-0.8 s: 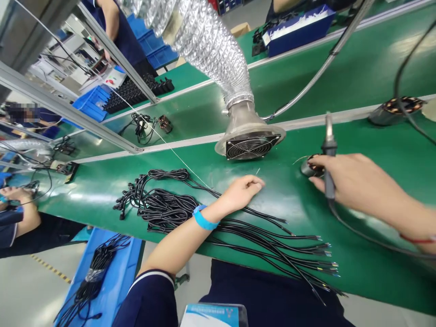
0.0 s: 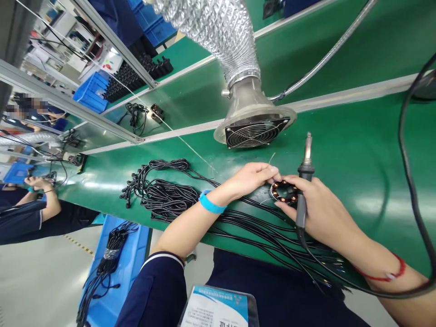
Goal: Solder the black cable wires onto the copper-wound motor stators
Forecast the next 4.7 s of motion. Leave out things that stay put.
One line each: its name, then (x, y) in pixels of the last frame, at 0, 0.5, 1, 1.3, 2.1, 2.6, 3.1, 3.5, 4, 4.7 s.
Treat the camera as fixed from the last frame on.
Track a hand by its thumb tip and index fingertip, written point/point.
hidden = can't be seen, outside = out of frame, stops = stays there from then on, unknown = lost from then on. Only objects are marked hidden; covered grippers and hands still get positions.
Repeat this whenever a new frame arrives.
soldering iron: (304, 184) (305, 184) (308, 184) (324, 181) (326, 191) (328, 193) (349, 209) (341, 214) (342, 205) (317, 184)
copper-wound motor stator: (283, 192) (287, 192) (289, 191) (294, 183) stops
black power cable: (199, 177) (199, 177) (199, 177) (200, 176) (200, 176) (200, 175) (205, 173) stops
thin silver solder wire: (181, 139) (184, 138) (181, 141) (186, 134) (176, 141) (174, 145) (184, 139) stops
left hand: (279, 170)/(276, 180) (276, 178)/(275, 188) (280, 193)/(278, 205) (277, 210)/(277, 207) (277, 193)/(274, 209) (290, 196)/(278, 199) (276, 174)/(272, 179) stops
right hand: (278, 199)/(279, 180) (279, 198)/(280, 180) (283, 196)/(283, 177) (297, 193)/(297, 166) (287, 194)/(300, 174) (290, 194)/(302, 172) (327, 202)/(332, 197) (318, 207)/(324, 202) (317, 204)/(325, 199) (290, 181)/(298, 155)

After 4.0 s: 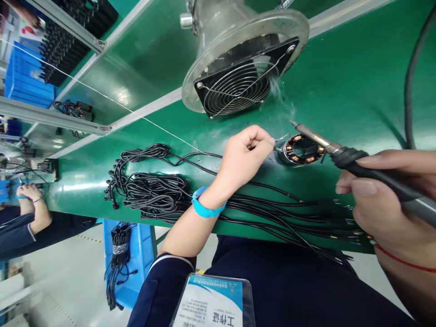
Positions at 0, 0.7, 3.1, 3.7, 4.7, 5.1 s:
soldering iron: (371, 171) (338, 147) hidden (377, 164) (366, 198) (373, 192)
thin silver solder wire: (143, 117) (139, 116) (156, 119) stops
left hand: (272, 140)/(268, 148) (273, 139)/(268, 149) (273, 154)/(270, 161) stops
right hand: (333, 175)/(342, 165) (295, 150)/(307, 107) unknown

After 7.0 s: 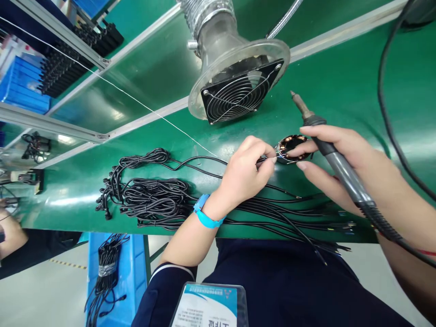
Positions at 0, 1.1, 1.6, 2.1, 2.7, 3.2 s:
soldering iron: (330, 153) (354, 186) (352, 186) (373, 143) (325, 148) (312, 149)
black power cable: (192, 159) (199, 158) stops
thin silver solder wire: (155, 114) (165, 123) (166, 124) (165, 123) (174, 108) (144, 130)
left hand: (269, 157)/(272, 164) (270, 154)/(273, 160) (271, 154)/(273, 161) (273, 153)/(275, 161) (285, 152)/(284, 156) (268, 152)/(264, 161)
right hand: (294, 162)/(293, 130) (332, 193)/(333, 179) (339, 192)/(334, 182) (331, 144)/(322, 113) (294, 150)/(290, 124) (286, 156)/(280, 127)

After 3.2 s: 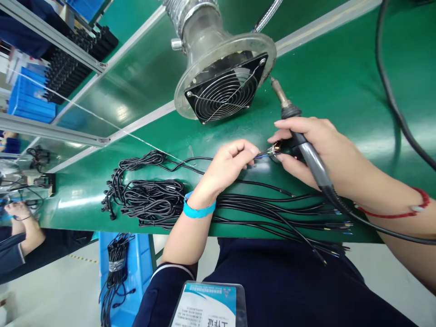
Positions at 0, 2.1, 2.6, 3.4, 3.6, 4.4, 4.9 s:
soldering iron: (304, 147) hidden outside (309, 144) (291, 146) (294, 147) (301, 146)
copper-wound motor stator: (283, 150) (259, 119) stops
copper-wound motor stator: outside outside outside (280, 153) (272, 156) (277, 158) (278, 157)
thin silver solder wire: (133, 135) (160, 141) (124, 130) (129, 114) (120, 124) (146, 120) (138, 117)
left hand: (260, 150)/(257, 160) (245, 167)/(244, 173) (257, 188)/(258, 197) (249, 140)/(251, 148) (260, 148)/(257, 155) (258, 153)/(251, 163) (257, 148)/(253, 161)

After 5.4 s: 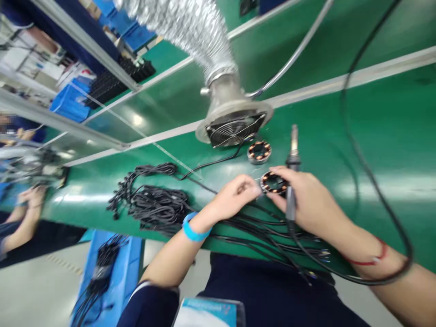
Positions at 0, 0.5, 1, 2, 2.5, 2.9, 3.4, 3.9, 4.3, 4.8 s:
soldering iron: (292, 177) (279, 186) (330, 172) (305, 183) (300, 186) (303, 187) (320, 199) (310, 203) (309, 201) (310, 194)
copper-wound motor stator: (274, 184) (267, 188) (284, 178) (270, 180) stops
black power cable: (200, 184) (200, 184) (202, 185) (191, 187) (196, 190) stops
thin silver solder wire: (157, 146) (164, 139) (181, 129) (150, 137) (157, 136) (139, 145) (150, 143) stops
left hand: (260, 190)/(255, 193) (261, 191)/(258, 202) (257, 198)/(254, 200) (245, 199)/(248, 205) (261, 191)/(253, 210) (268, 196)/(264, 204) (250, 182)/(246, 185) (250, 183)/(248, 186) (251, 180)/(248, 186) (252, 179)/(249, 184)
right hand: (264, 192)/(263, 174) (269, 197)/(262, 175) (298, 180)/(296, 159) (270, 188)/(282, 166) (266, 193)/(278, 171) (267, 194)/(278, 174) (298, 195)/(300, 184) (295, 201)/(293, 194) (296, 199)/(294, 192) (291, 197)/(292, 182)

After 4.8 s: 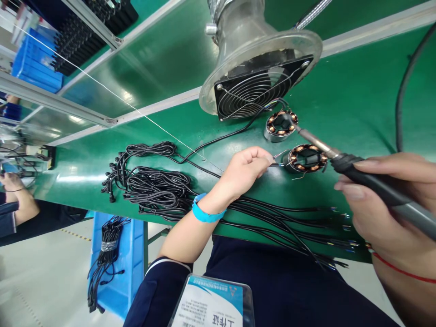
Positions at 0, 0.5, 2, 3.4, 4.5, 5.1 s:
soldering iron: (371, 179) (343, 156) (298, 156) (364, 208) (346, 171) (329, 167)
left hand: (273, 158)/(269, 165) (272, 157)/(270, 162) (280, 161)/(264, 165) (276, 163)/(270, 170) (276, 162)/(271, 170) (283, 166)/(283, 173)
right hand: (334, 182)/(343, 163) (296, 161)/(310, 122) (285, 163)/(283, 137) (346, 204)/(331, 196) (302, 173)/(312, 136) (295, 170)/(302, 139)

